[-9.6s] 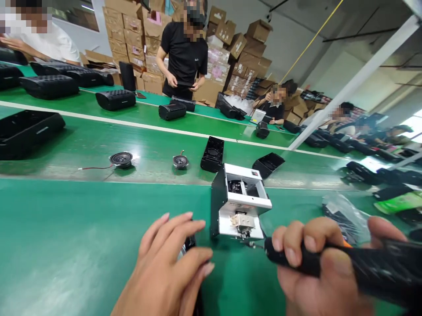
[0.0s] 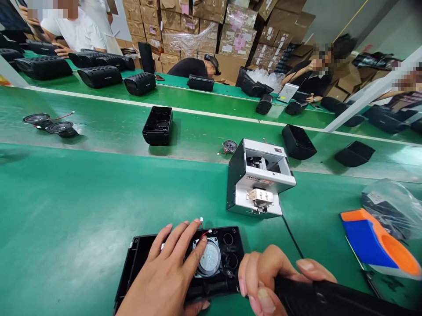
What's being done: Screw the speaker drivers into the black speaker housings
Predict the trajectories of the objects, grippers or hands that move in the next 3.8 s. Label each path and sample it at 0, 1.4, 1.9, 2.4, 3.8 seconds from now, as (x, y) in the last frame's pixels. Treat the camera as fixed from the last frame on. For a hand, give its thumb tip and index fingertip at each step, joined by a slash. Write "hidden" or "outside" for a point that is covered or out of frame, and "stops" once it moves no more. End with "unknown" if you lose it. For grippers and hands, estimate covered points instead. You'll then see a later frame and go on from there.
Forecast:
black electric screwdriver: (330, 300) outside (376, 199) (359, 306) (333, 276)
black speaker housing with two drivers: (181, 268) hidden hidden (211, 261) (211, 259)
right hand: (257, 301)/(291, 258) (342, 204)/outside (284, 190)/(317, 180) (289, 284)/(344, 268) (250, 251)/(282, 235)

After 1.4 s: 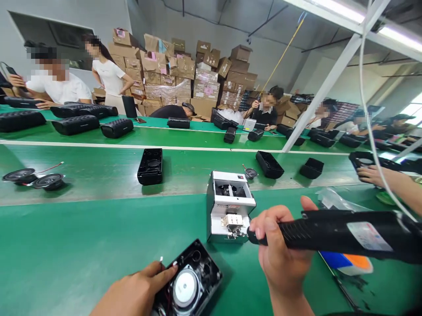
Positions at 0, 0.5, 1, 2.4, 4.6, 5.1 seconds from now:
black electric screwdriver: (336, 233) (288, 211) (271, 293) (269, 279) (315, 217) (295, 240)
right hand: (269, 219)/(305, 200) (239, 214)/(258, 203) (238, 295)/(263, 267) (219, 277)/(237, 254) (254, 208)/(274, 196) (249, 234)/(266, 214)

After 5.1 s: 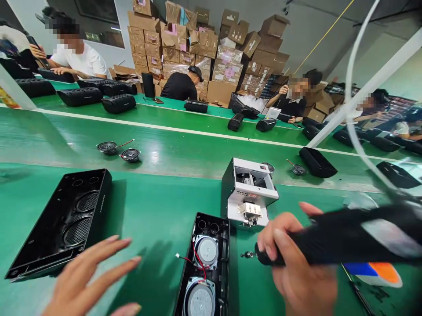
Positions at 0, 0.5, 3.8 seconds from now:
black electric screwdriver: (340, 239) (315, 302) (296, 292)
black speaker housing with two drivers: (204, 272) (203, 276) (196, 256)
right hand: (278, 224)/(301, 207) (271, 295)/(270, 295) (251, 287)/(286, 263)

